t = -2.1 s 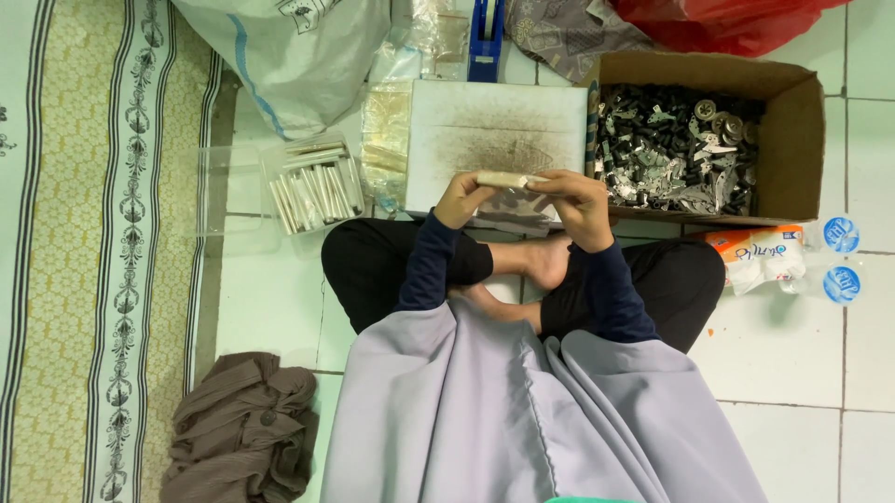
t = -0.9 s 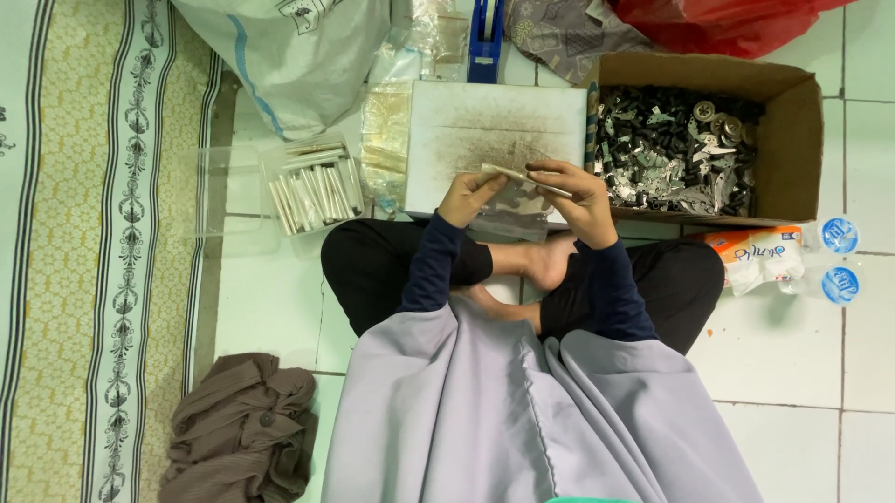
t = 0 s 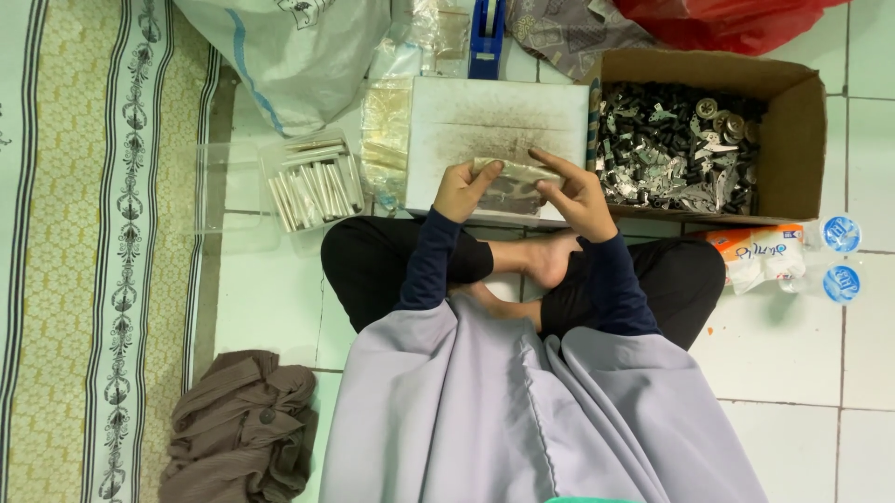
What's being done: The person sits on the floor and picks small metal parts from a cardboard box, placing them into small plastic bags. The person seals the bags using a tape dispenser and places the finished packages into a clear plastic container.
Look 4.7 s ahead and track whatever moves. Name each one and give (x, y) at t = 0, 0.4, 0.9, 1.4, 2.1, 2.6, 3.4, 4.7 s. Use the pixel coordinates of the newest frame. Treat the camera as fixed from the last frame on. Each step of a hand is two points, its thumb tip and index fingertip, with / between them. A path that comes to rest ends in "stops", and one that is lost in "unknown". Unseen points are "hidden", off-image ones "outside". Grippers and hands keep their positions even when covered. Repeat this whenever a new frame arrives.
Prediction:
small flat plastic-wrapped packet: (512, 175) (512, 175) (510, 177) (503, 175) (464, 149) (471, 164) (439, 161) (443, 155)
left hand: (496, 163)/(481, 192) (515, 174)/(511, 164) (515, 175)/(516, 164) (506, 175)/(504, 169) (457, 146)/(457, 150) (468, 161)/(466, 168) (424, 147)/(442, 141) (425, 141)/(435, 147)
right hand: (539, 182)/(535, 149) (532, 174)/(527, 159) (544, 173)/(539, 131) (524, 176)/(513, 168) (518, 66)/(520, 64) (495, 60)/(495, 62) (497, 70)/(499, 77) (539, 103)/(542, 108)

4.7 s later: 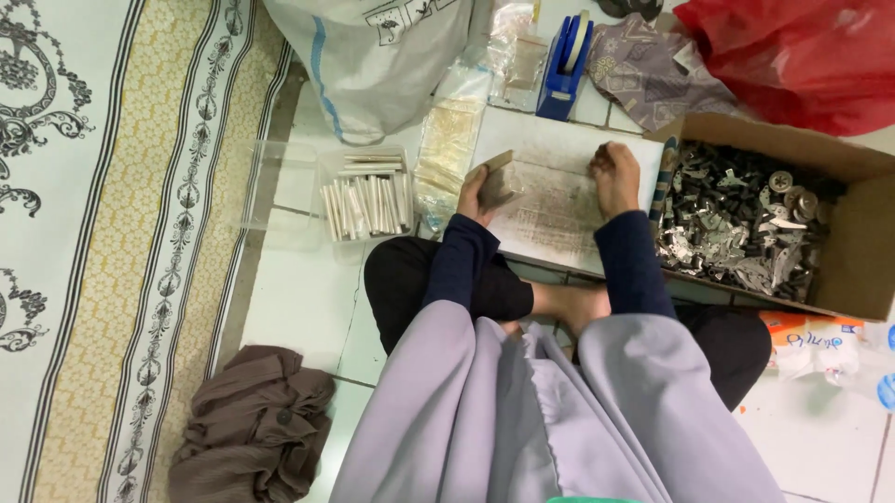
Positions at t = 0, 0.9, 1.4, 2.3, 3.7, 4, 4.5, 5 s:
small flat plastic-wrapped packet: (499, 179) (553, 223) (554, 237) (553, 235) (561, 255) (555, 260) (534, 262) (456, 242)
left hand: (484, 162)/(493, 170) (552, 221)/(543, 228) (545, 233)/(545, 246) (548, 238)/(541, 254) (554, 255)/(558, 250) (560, 267)/(559, 248) (524, 262)/(524, 259) (410, 241)/(379, 225)
right hand: (607, 143)/(610, 148) (563, 243)/(558, 239) (559, 247)/(548, 243) (544, 242)/(573, 235) (572, 254)/(575, 250) (569, 261)/(568, 256) (546, 266)/(537, 250) (473, 241)/(459, 238)

